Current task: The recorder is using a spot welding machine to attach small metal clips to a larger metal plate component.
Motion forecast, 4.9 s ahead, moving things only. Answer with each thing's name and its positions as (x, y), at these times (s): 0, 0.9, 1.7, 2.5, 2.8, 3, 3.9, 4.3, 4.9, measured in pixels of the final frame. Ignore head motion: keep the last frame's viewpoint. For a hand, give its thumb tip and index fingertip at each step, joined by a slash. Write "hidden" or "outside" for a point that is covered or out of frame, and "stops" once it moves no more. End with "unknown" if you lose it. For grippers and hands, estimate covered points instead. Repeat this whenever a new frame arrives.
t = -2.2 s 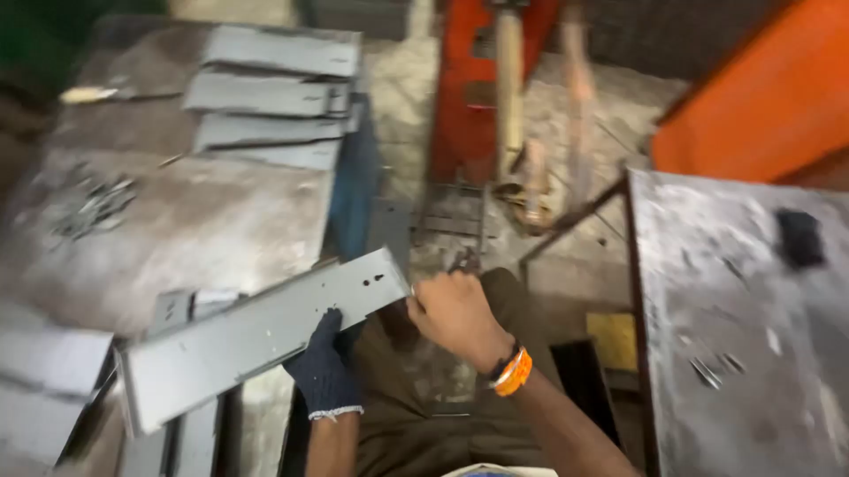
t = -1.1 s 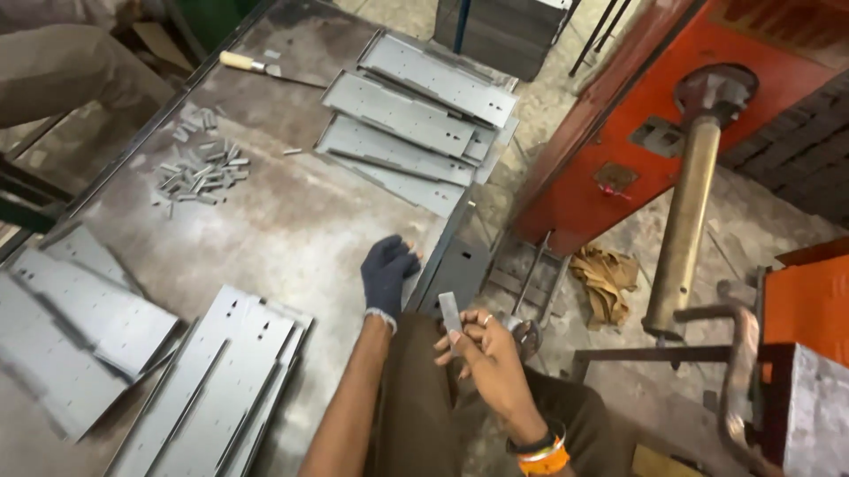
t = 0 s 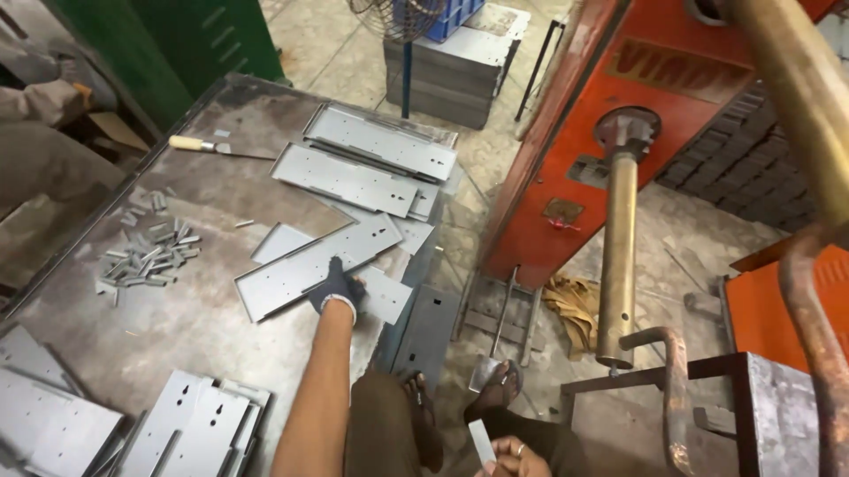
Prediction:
grey metal plate: (318, 268) (387, 376) (506, 432) (541, 466) outside outside outside outside (422, 421)
flat metal strip tool: (483, 444) (568, 456) outside outside outside outside outside outside outside
left hand: (334, 258)/(341, 268) (404, 400)/(409, 388) outside/(534, 466) outside outside outside outside outside outside
right hand: (487, 457)/(486, 456) (571, 467)/(564, 465) outside outside outside outside outside outside outside

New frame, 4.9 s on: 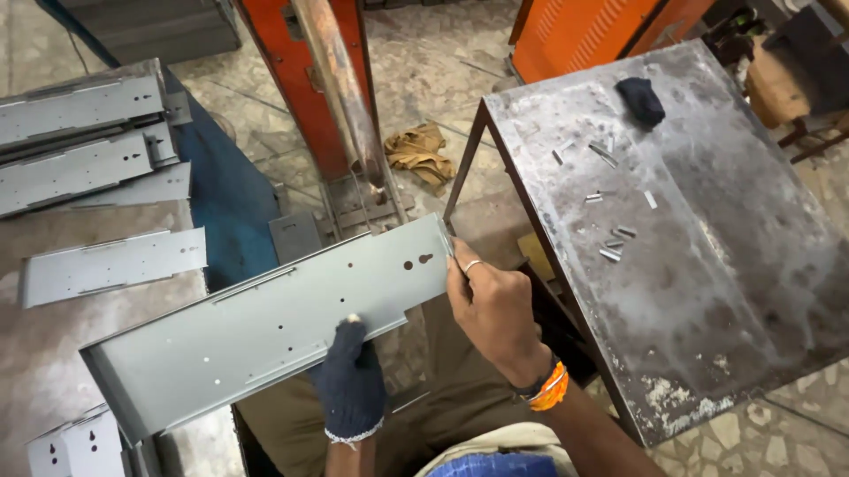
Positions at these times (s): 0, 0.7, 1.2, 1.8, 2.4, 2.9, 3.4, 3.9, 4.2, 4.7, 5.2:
grey metal plate: (272, 329) (203, 278) (189, 271) (195, 241) (165, 263) outside (156, 455) stops
grey metal plate: (115, 266) (115, 266) (115, 266) (115, 266) (115, 266) (115, 266) (115, 266) (147, 284) (174, 297) (217, 307) (367, 291)
flat metal strip tool: (452, 254) (414, 234) (411, 241) (411, 222) (325, 313) (259, 382) (265, 368) (317, 322) (299, 311) (397, 306) (594, 273)
small metal clip: (442, 232) (399, 209) (398, 215) (396, 193) hidden hidden hidden hidden hidden hidden hidden
left hand: (361, 341)/(355, 324) (328, 313)/(324, 283) (332, 321)/(323, 288) (315, 277)/(313, 246) (317, 288)/(313, 264) (207, 445)/(198, 438) (215, 382)/(222, 376) (162, 284)/(186, 295) (176, 314)/(184, 311) (217, 314)/(212, 303) (385, 307)/(390, 295)
right hand: (451, 261)/(454, 239) (404, 228)/(407, 205) (399, 239)/(408, 228) (406, 227)/(408, 207) (396, 252)/(401, 236) (273, 398)/(296, 387) (280, 370)/(297, 364) (330, 331)/(328, 328) (312, 321)/(314, 321) (406, 313)/(411, 322) (579, 277)/(585, 275)

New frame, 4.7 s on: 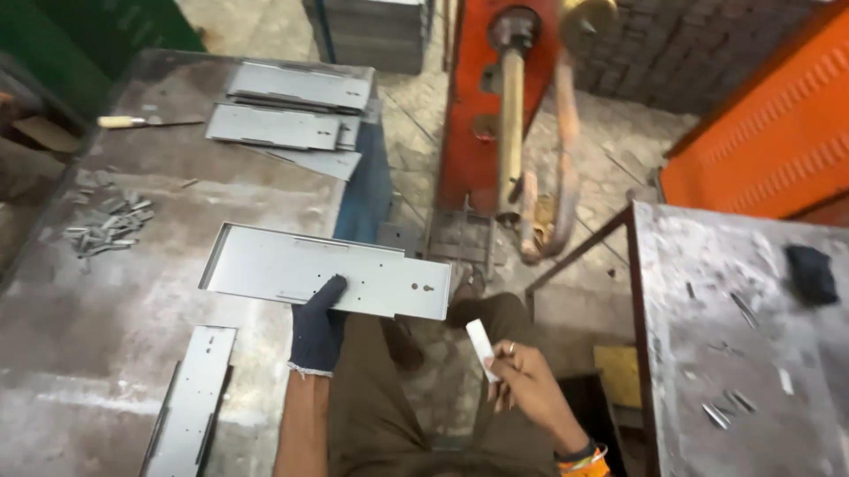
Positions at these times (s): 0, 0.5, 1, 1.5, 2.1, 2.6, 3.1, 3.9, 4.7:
grey metal plate: (325, 272) (475, 325) (541, 342) (546, 331) (502, 338) (505, 346) (472, 348) (404, 344) (383, 288)
flat metal strip tool: (483, 348) (688, 413) (729, 416) (619, 378) (570, 368) (553, 370) (607, 381) (607, 362) (570, 301)
small metal clip: hidden (714, 406) (716, 412) (601, 383) (558, 358) (546, 358) (598, 357) (609, 332) (569, 272)
left hand: (338, 283)/(335, 270) (466, 343)/(474, 334) (521, 383)/(543, 363) (547, 357)/(556, 344) (497, 381)/(521, 358) (508, 384)/(528, 364) (485, 396)/(503, 361) (439, 384)/(433, 356) (445, 329)/(456, 306)
right hand: (489, 360)/(489, 370) (670, 409)/(676, 410) (716, 413)/(737, 410) (620, 379)/(618, 368) (580, 377)/(583, 372) (561, 382)/(560, 372) (600, 374)/(604, 364) (601, 356)/(617, 338) (562, 290)/(572, 272)

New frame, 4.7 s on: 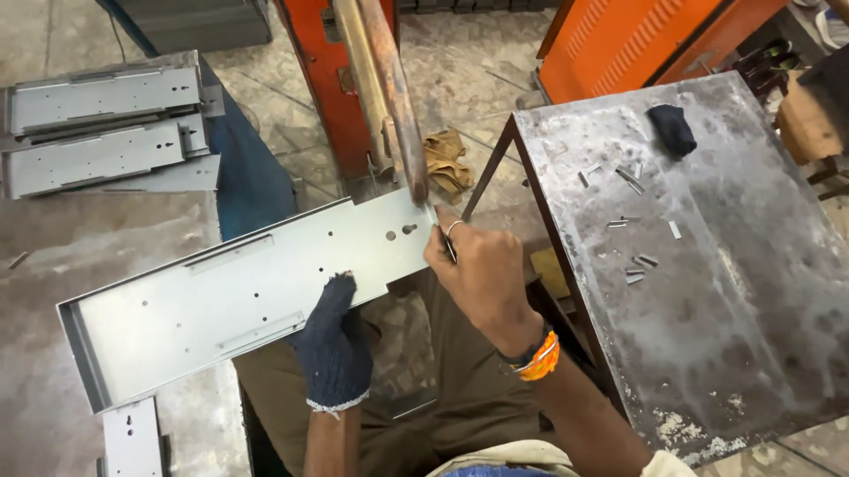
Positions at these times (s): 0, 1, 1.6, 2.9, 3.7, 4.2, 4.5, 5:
grey metal plate: (252, 298) (260, 256) (282, 253) (166, 459) stops
grey metal plate: (93, 159) (93, 159) (93, 159) (93, 159) (96, 151) (105, 161) (105, 189) (122, 208)
stack of grey metal plates: (103, 101) (103, 101) (103, 101) (103, 101) (103, 101) (124, 96) (120, 129) (145, 162)
flat metal strip tool: (446, 240) (442, 225) (458, 244) (289, 329) (174, 104) (117, 50) (119, 66) (122, 92)
left hand: (349, 310)/(348, 284) (339, 284)/(341, 249) (350, 289)/(352, 257) (199, 362)/(210, 359) (127, 169)/(124, 194) (135, 175)/(85, 195) (131, 204)/(87, 212) (139, 225)/(98, 236)
right hand: (434, 231)/(439, 211) (435, 229)/(440, 204) (442, 238)/(442, 219) (301, 335)/(305, 339) (168, 108)/(185, 109) (120, 58)/(133, 51) (125, 97)/(128, 84) (119, 97)/(126, 87)

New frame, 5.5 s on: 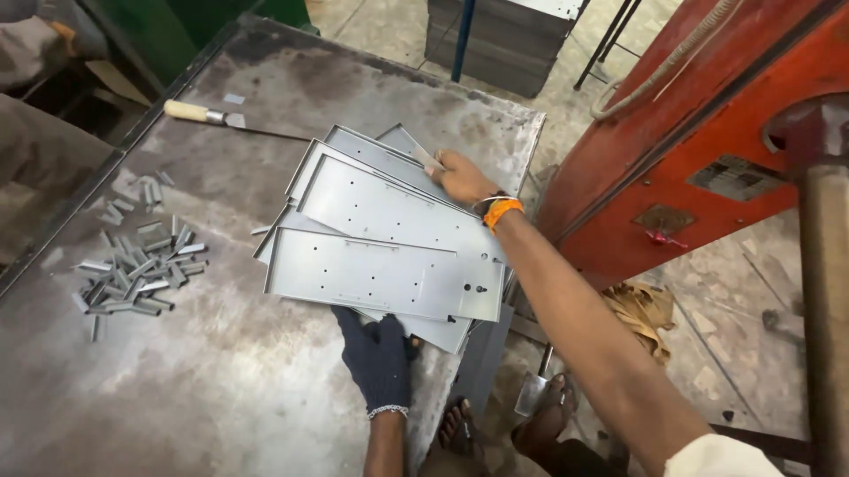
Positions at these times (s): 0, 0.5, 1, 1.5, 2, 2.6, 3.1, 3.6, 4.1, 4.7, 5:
grey metal plate: (381, 274) (377, 301) (372, 332) outside outside outside outside outside outside outside outside
stack of grey metal plates: (395, 203) (395, 223) stops
flat metal strip tool: (428, 160) (518, 344) outside outside outside outside outside outside outside outside outside
left hand: (390, 320)/(329, 295) (358, 330)/(349, 334) (351, 333)/(353, 333) outside outside outside outside outside outside outside outside
right hand: (428, 169)/(435, 166) (469, 243)/(466, 246) outside outside outside outside outside outside outside outside outside

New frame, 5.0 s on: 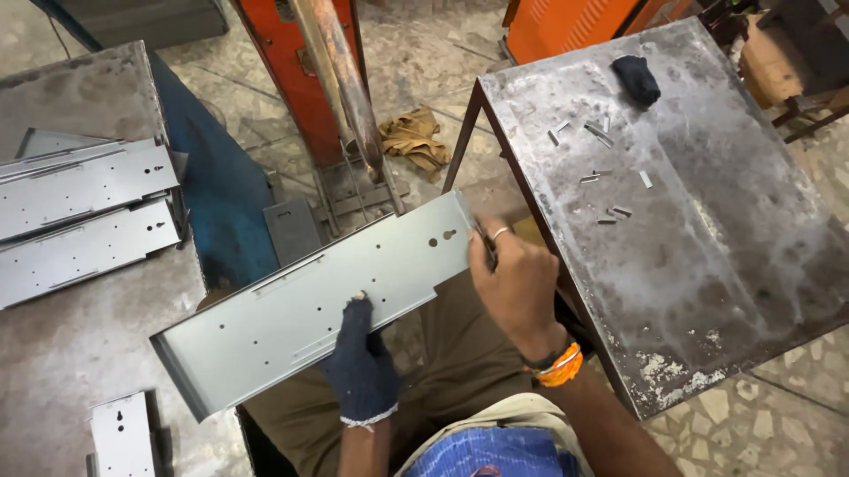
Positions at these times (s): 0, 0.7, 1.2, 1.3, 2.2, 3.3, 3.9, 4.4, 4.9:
grey metal plate: (316, 305) (212, 277) (224, 273) (226, 283) (216, 245) outside outside stops
grey metal plate: (85, 253) (85, 253) (85, 253) (85, 253) (85, 253) (85, 253) (85, 253) (116, 282) (173, 325)
flat metal strip tool: (483, 242) (407, 203) (408, 208) (412, 218) (412, 207) (250, 385) (224, 320) (296, 313) (354, 259)
small metal clip: (466, 209) (389, 178) (390, 181) (392, 191) (390, 172) hidden hidden hidden hidden
left hand: (368, 337)/(365, 300) (331, 284)/(327, 252) (333, 288)/(331, 255) (339, 291)/(334, 260) (327, 268)/(321, 229) (164, 458)/(161, 446) (166, 311)/(179, 308) (146, 288)/(146, 287) (210, 327)/(200, 317)
right hand: (475, 232)/(482, 210) (397, 199)/(400, 179) (394, 198)/(406, 203) (397, 202)/(412, 214) (402, 203)/(400, 185) (264, 384)/(279, 372) (235, 325)/(235, 327) (302, 317)/(306, 321) (357, 268)/(361, 274)

